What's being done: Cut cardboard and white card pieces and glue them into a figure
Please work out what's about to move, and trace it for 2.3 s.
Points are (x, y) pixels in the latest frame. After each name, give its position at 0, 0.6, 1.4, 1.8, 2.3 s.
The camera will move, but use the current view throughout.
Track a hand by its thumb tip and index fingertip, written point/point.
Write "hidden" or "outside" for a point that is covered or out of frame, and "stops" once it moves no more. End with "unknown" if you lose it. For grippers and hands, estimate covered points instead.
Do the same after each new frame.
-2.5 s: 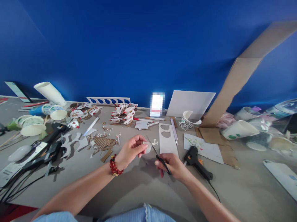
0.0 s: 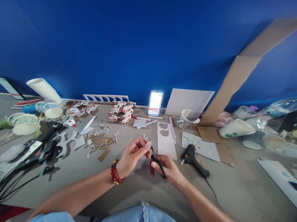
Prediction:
left hand: (149, 146)/(144, 150) (148, 144)/(144, 149) (145, 141)/(142, 143) (143, 139)/(142, 139) (146, 143)/(145, 145)
right hand: (151, 163)/(153, 171) (152, 163)/(154, 171) (153, 164)/(159, 173) (152, 164)/(159, 175) (152, 164)/(158, 172)

